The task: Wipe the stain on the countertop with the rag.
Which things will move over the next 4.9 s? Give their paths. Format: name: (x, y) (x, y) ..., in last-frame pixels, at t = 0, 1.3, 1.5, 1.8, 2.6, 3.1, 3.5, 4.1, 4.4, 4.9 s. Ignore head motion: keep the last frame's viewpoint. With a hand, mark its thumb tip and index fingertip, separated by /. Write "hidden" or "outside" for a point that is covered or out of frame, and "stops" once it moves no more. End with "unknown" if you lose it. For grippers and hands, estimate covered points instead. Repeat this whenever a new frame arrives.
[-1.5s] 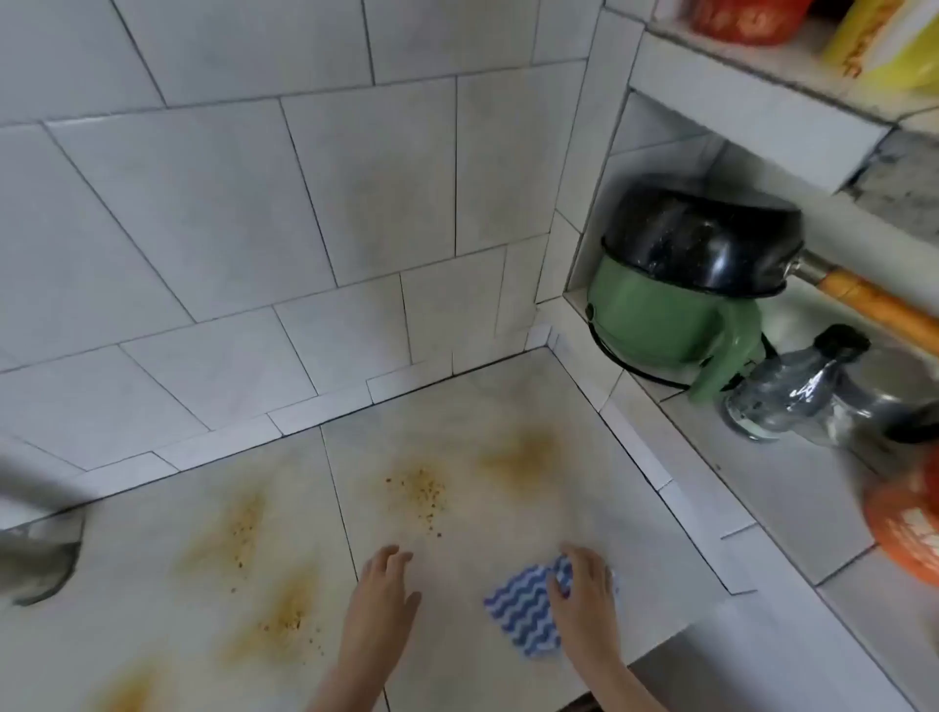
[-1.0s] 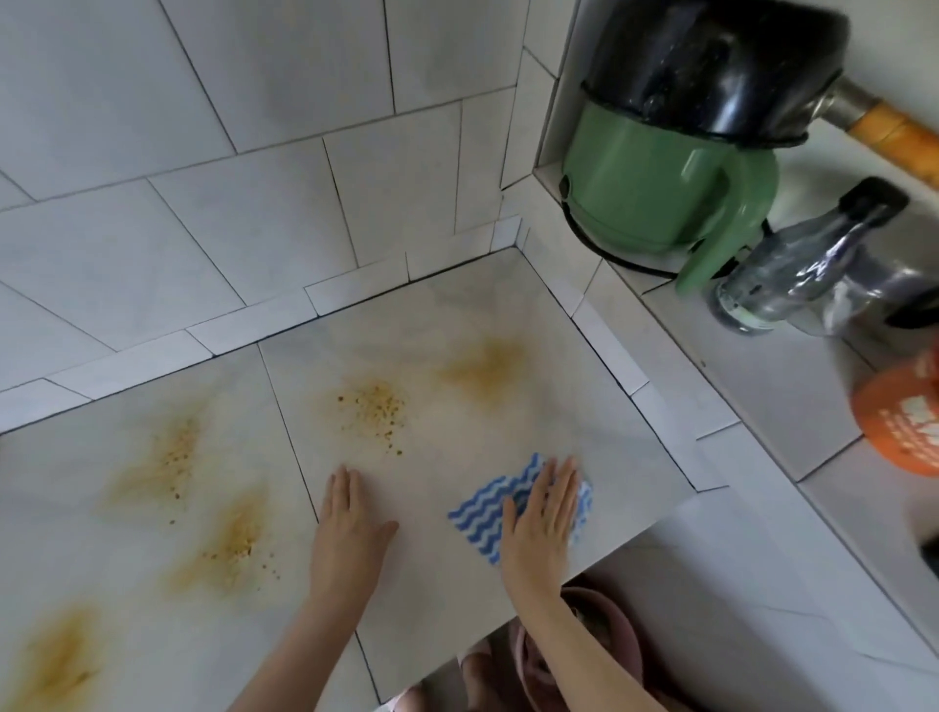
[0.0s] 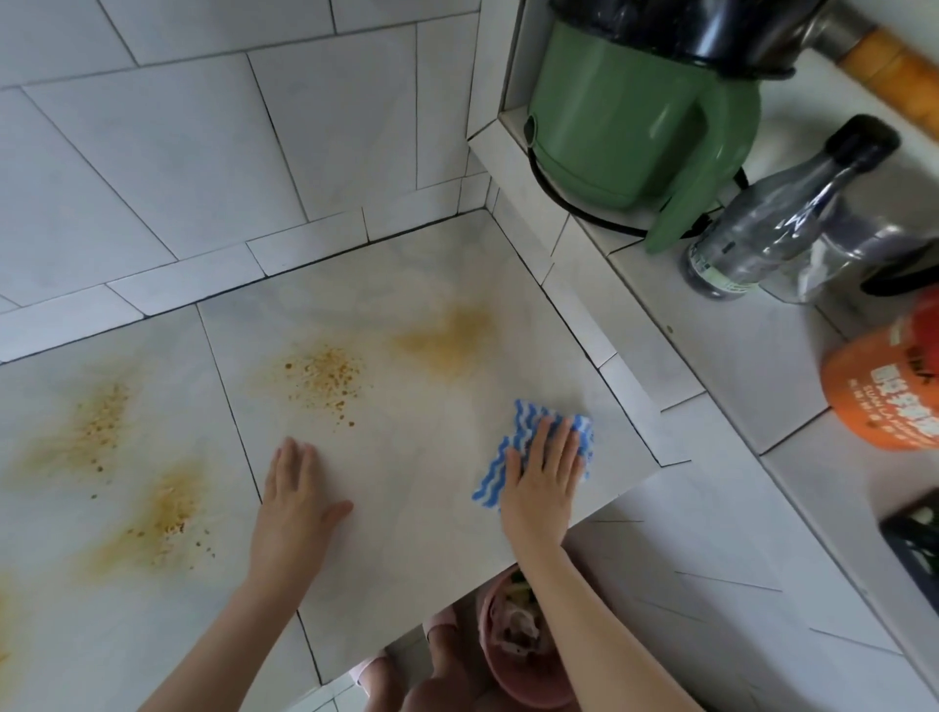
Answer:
blue and white wavy-striped rag: (534, 451) (519, 439) (583, 396) (489, 402) (472, 360) (548, 343) (452, 334) (512, 332) (404, 336) (518, 307)
left hand: (345, 494)/(303, 440) (345, 499)/(304, 444) (344, 500)/(305, 446) (320, 487)/(304, 451) (320, 496)/(304, 451) (324, 489)/(303, 449) (320, 479)/(238, 405) (322, 473)/(221, 388) (324, 472)/(219, 387) (315, 463)/(225, 382)
right hand: (519, 443)/(548, 426) (506, 460)/(509, 423) (571, 406)/(583, 376) (471, 414)/(485, 381) (449, 371)/(462, 340) (532, 353)/(544, 335) (428, 349)/(445, 320) (493, 354)/(502, 332) (383, 354)/(393, 323) (502, 324)/(513, 300)

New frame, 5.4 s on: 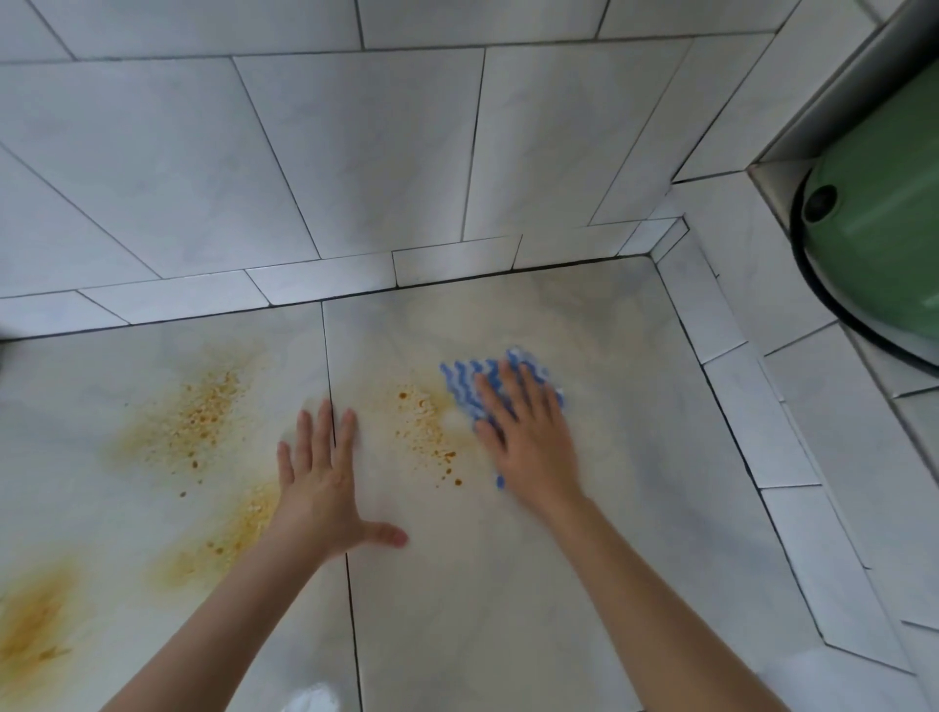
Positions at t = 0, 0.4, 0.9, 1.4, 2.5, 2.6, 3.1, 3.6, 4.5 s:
blue and white wavy-striped rag: (500, 396) (615, 364) (605, 394) (488, 365) (509, 327) (593, 309) (486, 299) (493, 328) (574, 424)
left hand: (419, 537)/(342, 402) (421, 534)/(341, 401) (421, 535)/(339, 400) (420, 535)/(342, 401) (418, 535)/(339, 397) (418, 535)/(336, 396) (417, 534)/(336, 399) (416, 533)/(338, 401) (393, 537)/(333, 416)
right hand: (484, 419)/(488, 378) (582, 379)/(601, 355) (580, 459)/(588, 397) (462, 384)/(471, 345) (496, 353)/(501, 325) (574, 341)/(581, 311) (452, 304)/(483, 274) (473, 353)/(477, 311) (548, 441)/(566, 405)

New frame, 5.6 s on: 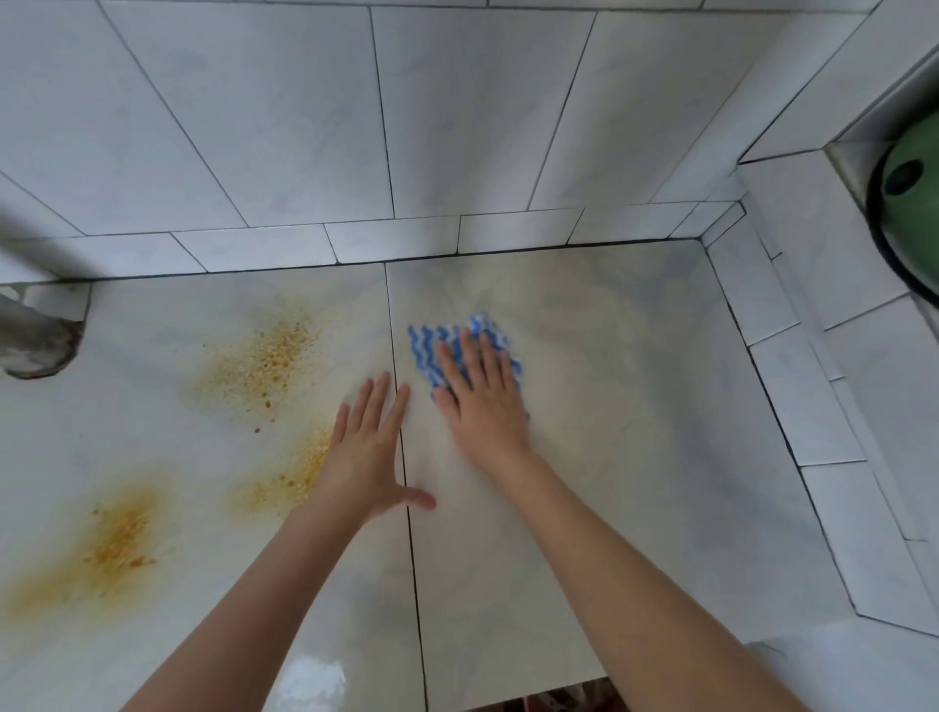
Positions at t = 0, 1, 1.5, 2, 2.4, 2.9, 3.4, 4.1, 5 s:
blue and white wavy-striped rag: (465, 361) (444, 382) (520, 355) (422, 402) (477, 378) (567, 440) (399, 577) (408, 606) (419, 546)
left hand: (441, 494)/(399, 372) (351, 516)/(248, 420) (343, 553)/(253, 424) (342, 565)/(248, 427) (340, 569)/(250, 430) (340, 562)/(247, 431) (326, 583)/(255, 459) stops
right hand: (440, 389)/(447, 351) (418, 407)/(430, 359) (497, 372)/(513, 334) (406, 432)/(411, 388) (449, 399)/(470, 364) (542, 453)/(558, 418) (371, 618)/(383, 552) (372, 645)/(399, 580) (388, 580)/(404, 520)

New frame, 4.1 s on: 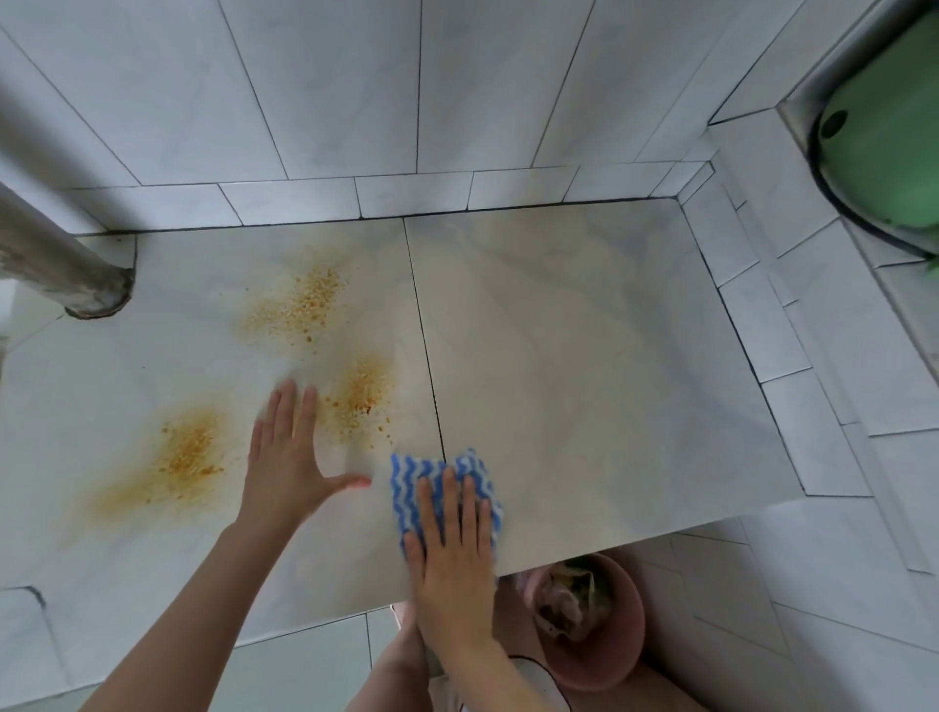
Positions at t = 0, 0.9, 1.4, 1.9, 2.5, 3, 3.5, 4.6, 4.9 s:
blue and white wavy-striped rag: (445, 499) (451, 452) (501, 335) (501, 352) (374, 366) (408, 326) (369, 269) (234, 303) (399, 248)
left hand: (374, 478)/(306, 381) (373, 477)/(307, 382) (373, 476)/(307, 379) (376, 476)/(302, 379) (375, 479)/(307, 382) (282, 397)/(242, 351) (188, 359)/(116, 322) stops
right hand: (417, 530)/(436, 479) (427, 478)/(436, 432) (472, 349)/(492, 317) (478, 363)/(492, 332) (355, 383)/(362, 351) (386, 336)/(399, 306) (345, 286)/(364, 250) (223, 323)/(228, 305) (375, 255)/(396, 227)

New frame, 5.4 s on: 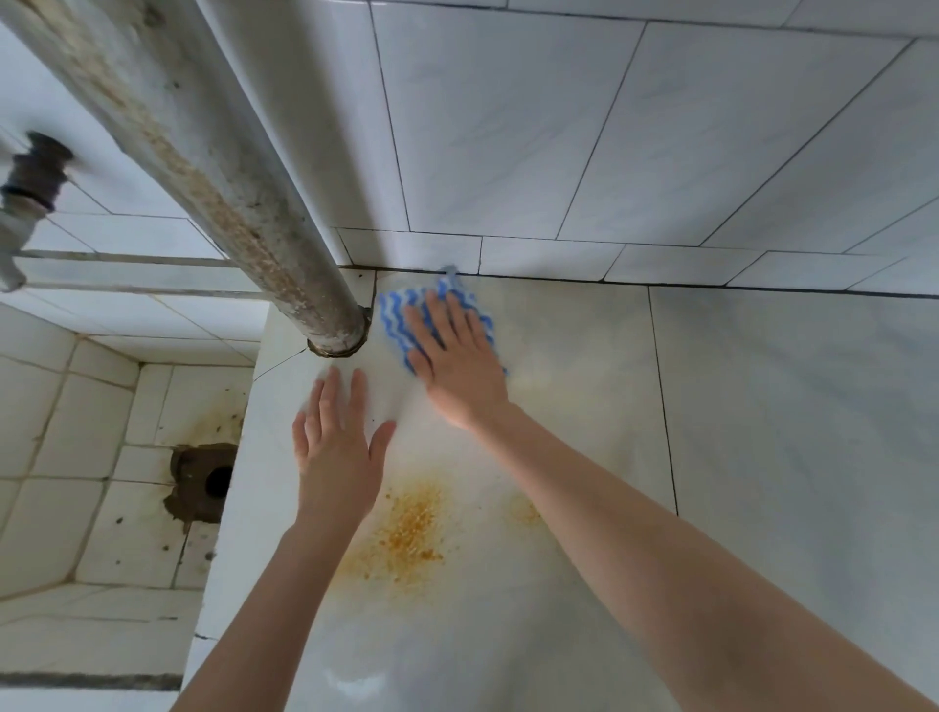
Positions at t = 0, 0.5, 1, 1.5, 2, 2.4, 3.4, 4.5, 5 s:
blue and white wavy-striped rag: (436, 323) (617, 374) (468, 510) (598, 537) (605, 551) (557, 641) (416, 664) (402, 571) (337, 496)
left hand: (389, 416)/(353, 373) (381, 430)/(356, 380) (370, 466)/(353, 421) (369, 477)/(355, 429) (367, 495)/(352, 443) (357, 532)/(345, 477) (309, 574)/(300, 519) (261, 699)/(244, 611) (247, 696)/(243, 618)
right hand: (411, 346)/(414, 306) (599, 394)/(604, 353) (453, 551)/(447, 498) (571, 565)/(586, 512) (587, 572)/(594, 515) (523, 676)/(547, 613) (386, 701)/(410, 629) (391, 607)/(384, 553) (313, 528)/(323, 479)

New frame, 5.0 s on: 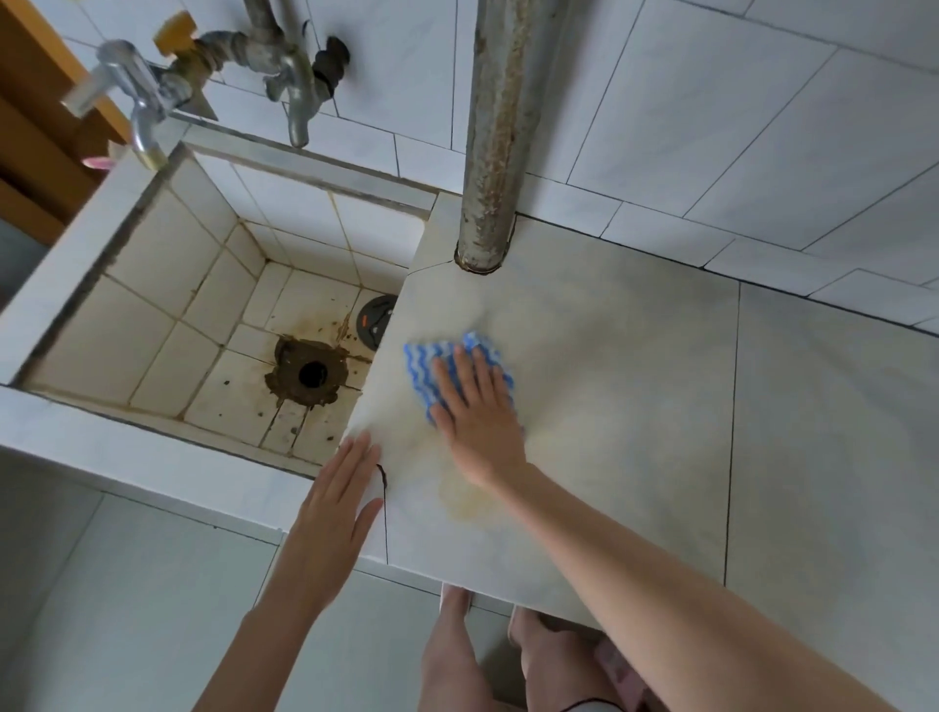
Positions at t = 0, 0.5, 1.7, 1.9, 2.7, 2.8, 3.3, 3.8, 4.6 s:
blue and white wavy-striped rag: (459, 377) (493, 369) (427, 308) (404, 392) (458, 508) (426, 512) (512, 483) (372, 485) (416, 481)
left hand: (382, 493)/(378, 444) (366, 514)/(357, 460) (362, 510)/(354, 462) (355, 514)/(340, 468) (338, 515)/(326, 476) (333, 518)/(327, 475) (315, 528)/(303, 483) (284, 523)/(275, 481) (339, 511)/(347, 477)
right hand: (442, 393)/(446, 365) (477, 381)/(480, 352) (403, 325)/(407, 295) (385, 420)/(383, 385) (435, 536)/(441, 485) (404, 545)/(410, 493) (493, 504)/(498, 462) (344, 517)/(345, 469) (409, 494)/(405, 446)

